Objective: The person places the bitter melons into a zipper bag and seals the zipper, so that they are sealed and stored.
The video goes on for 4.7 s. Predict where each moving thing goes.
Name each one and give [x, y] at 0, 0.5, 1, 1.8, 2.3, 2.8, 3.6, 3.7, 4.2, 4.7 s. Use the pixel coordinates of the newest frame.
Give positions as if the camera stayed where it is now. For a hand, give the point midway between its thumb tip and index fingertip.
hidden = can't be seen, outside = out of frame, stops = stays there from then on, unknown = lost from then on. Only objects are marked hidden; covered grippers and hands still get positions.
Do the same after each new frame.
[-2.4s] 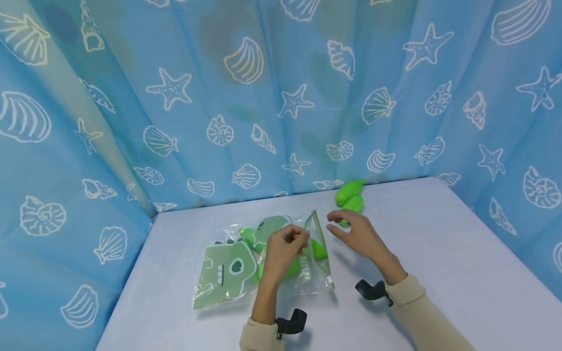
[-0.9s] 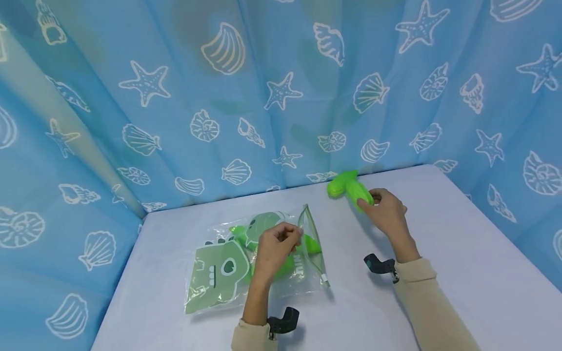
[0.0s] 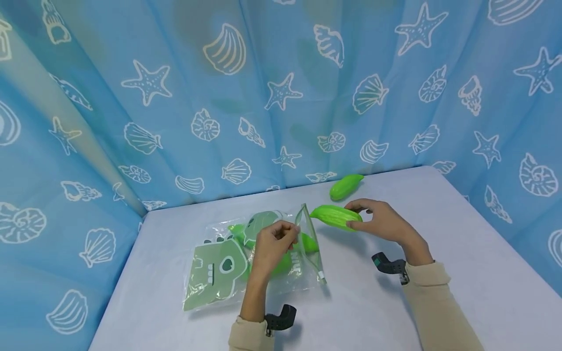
green bitter melon: [335, 216] [323, 222] [313, 224] [299, 222] [287, 219] stops
right hand: [347, 214] [335, 220] [321, 222] [308, 219] [305, 214] [340, 195] [346, 190] [346, 190] [349, 188] [361, 188]

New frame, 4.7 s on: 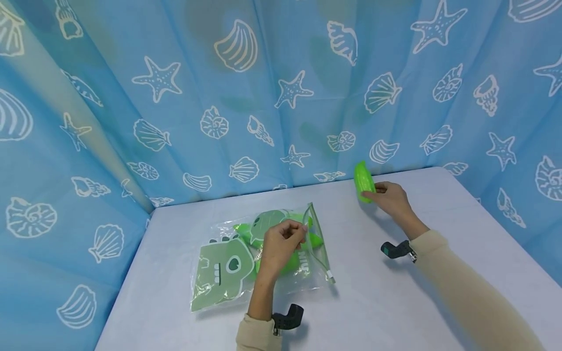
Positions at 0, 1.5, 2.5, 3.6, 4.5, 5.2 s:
green bitter melon: [364, 182] [374, 199] [368, 213] [352, 241] [339, 262] [327, 262]
right hand: [370, 188] [380, 206] [374, 219] [361, 244] [349, 259] [337, 255]

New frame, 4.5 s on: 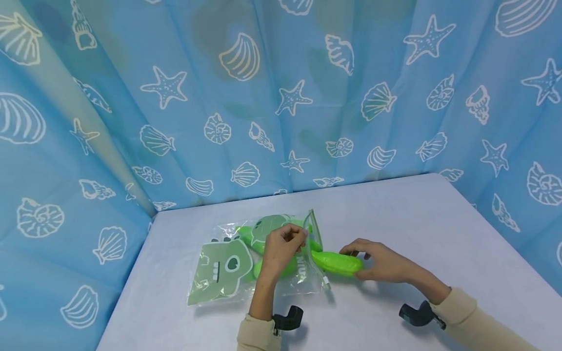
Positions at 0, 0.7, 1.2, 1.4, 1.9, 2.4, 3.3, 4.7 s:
clear zipper bag with green print: [258, 260] [257, 260] [256, 260] [256, 260] [255, 259] [258, 258] [304, 261] [305, 258]
green bitter melon: [296, 222] [296, 222] [296, 222] [296, 222] [296, 222] [296, 222] [330, 240] hidden
green bitter melon: [337, 263] [326, 263] [314, 262] [309, 262] [304, 263] [306, 262] [327, 275] hidden
left hand: [310, 231] [311, 232] [311, 232] [310, 232] [310, 231] [309, 230] [294, 216] [275, 215]
right hand: [347, 261] [335, 257] [322, 257] [318, 257] [314, 258] [325, 234] [345, 197] [357, 219]

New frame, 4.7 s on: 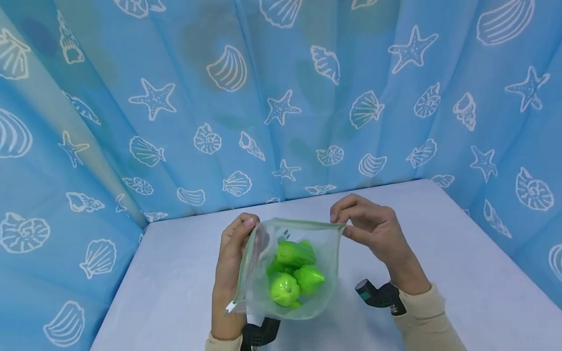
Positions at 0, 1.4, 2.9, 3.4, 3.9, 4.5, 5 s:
clear zipper bag with green print: [290, 268] [305, 238] [305, 244] [307, 247] [310, 244] [309, 247] [307, 249]
left hand: [260, 224] [242, 225] [234, 219] [237, 219] stops
right hand: [341, 226] [376, 197] [243, 218] [243, 217] [255, 216] [271, 214] [279, 213]

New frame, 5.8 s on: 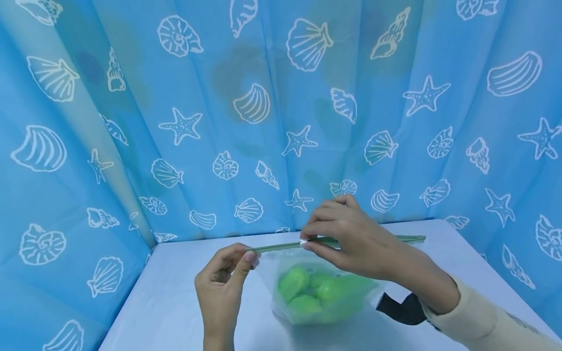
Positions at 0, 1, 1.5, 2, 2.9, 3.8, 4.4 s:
right hand: [307, 244] [325, 243] [337, 240] [347, 238] [364, 238] [380, 237] [390, 236]

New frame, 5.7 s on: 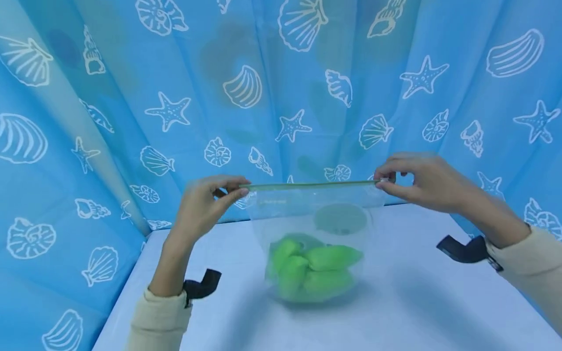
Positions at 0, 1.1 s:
left hand: [254, 187] [256, 256]
right hand: [376, 186] [365, 247]

